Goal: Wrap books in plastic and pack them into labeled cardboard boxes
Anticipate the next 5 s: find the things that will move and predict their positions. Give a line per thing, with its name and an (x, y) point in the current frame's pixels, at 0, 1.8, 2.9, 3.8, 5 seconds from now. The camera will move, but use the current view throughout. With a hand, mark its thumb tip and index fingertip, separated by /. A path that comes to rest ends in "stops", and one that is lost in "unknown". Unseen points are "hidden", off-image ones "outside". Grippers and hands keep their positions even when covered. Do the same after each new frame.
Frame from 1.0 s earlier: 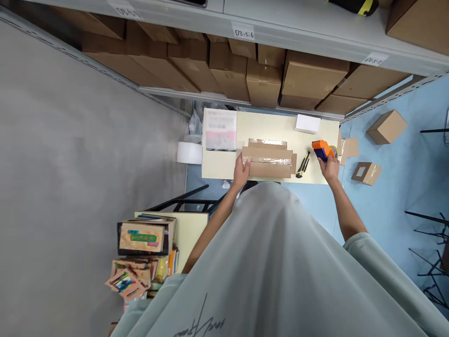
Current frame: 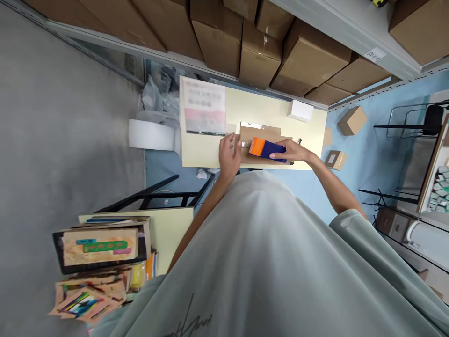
brown cardboard box with white label: (261, 142) (256, 147) (272, 149) (276, 147) (275, 147)
orange and blue tape dispenser: (267, 150) (275, 150) (300, 153) (318, 153) (315, 138)
left hand: (241, 141)/(238, 135) (235, 143)/(232, 147) (268, 163)/(253, 135) (271, 161)/(255, 134) (259, 150)/(238, 137)
right hand: (269, 158)/(280, 156) (273, 158)/(289, 157) (293, 161)/(302, 162) (313, 158)/(319, 160) (307, 146)/(304, 140)

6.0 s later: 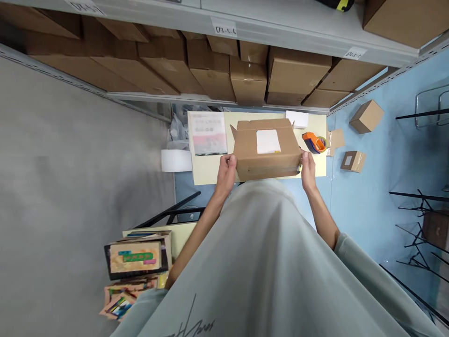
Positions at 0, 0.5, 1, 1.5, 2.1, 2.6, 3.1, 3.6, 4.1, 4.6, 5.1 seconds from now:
wrapped white and pink book: (208, 133) (208, 133) (208, 133) (208, 133) (208, 133) (208, 133) (207, 132) (198, 127) (261, 144) (278, 151) (273, 153)
left hand: (234, 156)/(235, 155) (244, 166)/(244, 160) (238, 156)/(237, 149) (252, 175)/(241, 149) (250, 166)/(249, 164) (219, 156)/(206, 145) (203, 142)/(197, 138) (178, 129)/(183, 131) (236, 151)/(243, 151) (253, 153)/(256, 149) (265, 162)/(260, 154)
right hand: (300, 153)/(292, 148) (287, 162)/(284, 162) (292, 159)/(291, 157) (276, 168)/(284, 151) (283, 123)/(284, 132) (263, 117)/(265, 108) (207, 138)/(216, 131) unknown

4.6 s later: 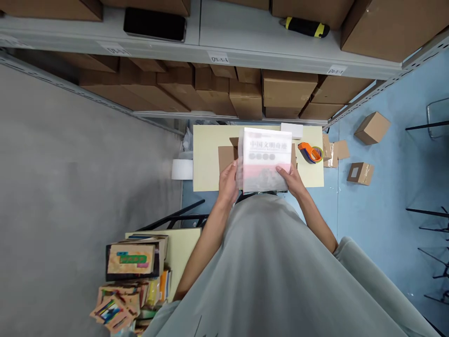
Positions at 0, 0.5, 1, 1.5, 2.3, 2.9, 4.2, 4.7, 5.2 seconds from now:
brown cardboard box with white label: (228, 157) (228, 157) (228, 157) (254, 166) (257, 166) stops
wrapped white and pink book: (265, 160) (260, 162) (249, 155) (251, 143) (249, 155) (248, 155) (257, 157) stops
left hand: (238, 161)/(245, 158) (248, 170)/(249, 163) (241, 164)/(242, 157) (238, 166)/(229, 153) (236, 167)/(219, 153) (235, 167)/(221, 154) (226, 165)/(226, 157) (247, 177)/(247, 168) (241, 187)/(246, 166)
right hand: (276, 166)/(273, 159) (271, 164)/(274, 157) (258, 158)/(266, 149) (270, 145)/(270, 148) (261, 156)/(259, 155) (266, 152)/(262, 153) (286, 155)/(292, 148) (291, 154)/(289, 152) (276, 145)/(277, 138)

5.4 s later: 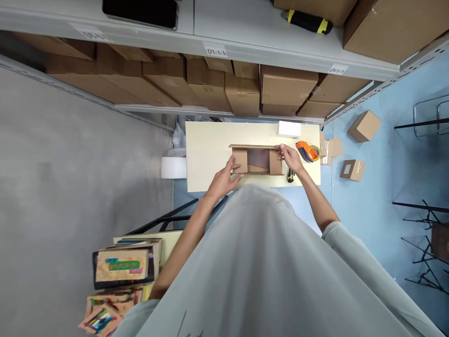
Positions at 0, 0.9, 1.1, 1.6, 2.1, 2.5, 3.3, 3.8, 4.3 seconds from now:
orange and blue tape dispenser: (307, 152) (307, 152) (307, 152) (307, 149) (278, 148) (256, 160) (258, 163) (255, 165) (263, 161)
left hand: (241, 176)/(235, 154) (244, 160)/(241, 154) (244, 161)/(240, 154) (244, 162)/(239, 155) (244, 162)/(240, 156) (240, 163)/(240, 157) (244, 163)/(245, 162) (241, 160)/(239, 163) (219, 155)/(219, 157)
right hand: (280, 144)/(273, 147) (274, 162)/(276, 154) (283, 158)/(283, 152) (301, 151)/(304, 152) (276, 154)/(284, 158) (255, 168)/(270, 164) (257, 171)/(270, 165) (255, 172)/(269, 167) (261, 168)/(278, 166)

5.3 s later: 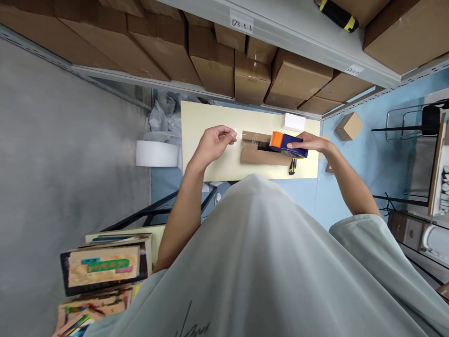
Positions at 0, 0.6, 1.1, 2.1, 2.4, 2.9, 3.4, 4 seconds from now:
orange and blue tape dispenser: (288, 144) (282, 145) (282, 145) (281, 149) (280, 150) (278, 151) (295, 155) (310, 159)
left hand: (238, 133)/(233, 136) (232, 139)/(228, 142) (240, 141)/(235, 146) (239, 144)/(234, 146) (245, 145)/(242, 147) (268, 168)/(258, 135) (270, 162)/(260, 139) (274, 163)/(259, 137)
right hand: (285, 147)/(293, 151) (277, 149)/(289, 151) (275, 149)/(286, 149) (274, 156)/(291, 153) (273, 157)/(289, 156) (271, 160)/(285, 155) (291, 161)/(301, 160) (306, 165)/(314, 165)

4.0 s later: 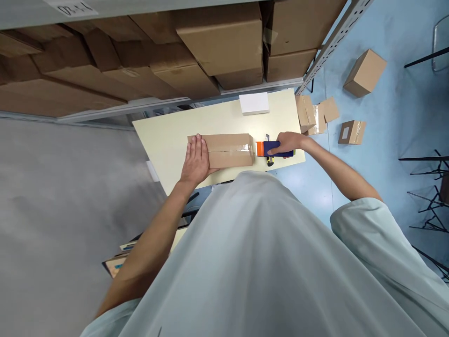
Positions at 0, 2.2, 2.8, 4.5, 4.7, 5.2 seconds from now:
brown cardboard box with white label: (221, 151) (209, 147) (216, 150) (212, 152) (208, 148) (215, 146)
orange and blue tape dispenser: (274, 149) (280, 131) stops
left hand: (228, 165)/(207, 138) (201, 162)/(196, 147) (203, 155)/(202, 146) (198, 155)/(194, 145) (191, 153)/(185, 143) (203, 163)/(200, 155)
right hand: (266, 159)/(279, 156) (237, 155)/(244, 138) (236, 151)/(243, 141) (236, 141)/(242, 136) (236, 144)/(238, 136) (241, 159)/(246, 154)

